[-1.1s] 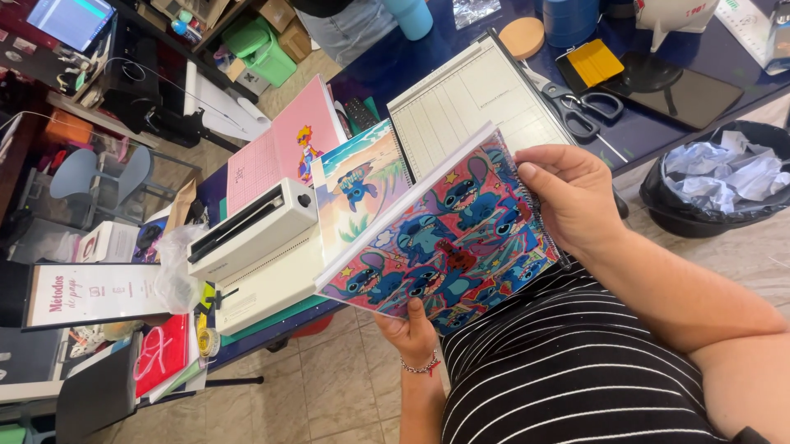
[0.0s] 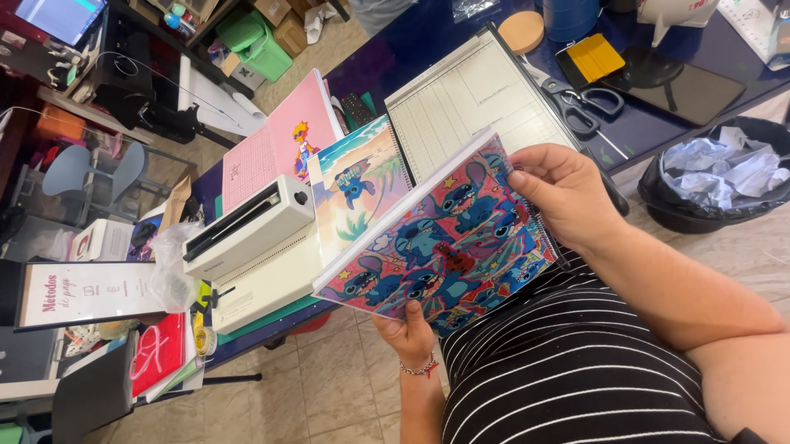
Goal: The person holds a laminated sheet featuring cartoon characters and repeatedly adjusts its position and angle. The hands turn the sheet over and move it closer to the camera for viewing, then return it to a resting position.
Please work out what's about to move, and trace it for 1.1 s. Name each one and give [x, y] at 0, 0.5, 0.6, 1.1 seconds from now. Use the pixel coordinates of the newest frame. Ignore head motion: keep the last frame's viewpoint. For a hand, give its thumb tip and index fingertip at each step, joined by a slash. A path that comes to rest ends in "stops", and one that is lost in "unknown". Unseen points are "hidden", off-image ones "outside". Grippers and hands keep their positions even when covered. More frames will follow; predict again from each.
right hand: [504, 178]/[503, 157] [516, 174]/[510, 151] [516, 166]/[499, 154] [513, 166]/[512, 152]

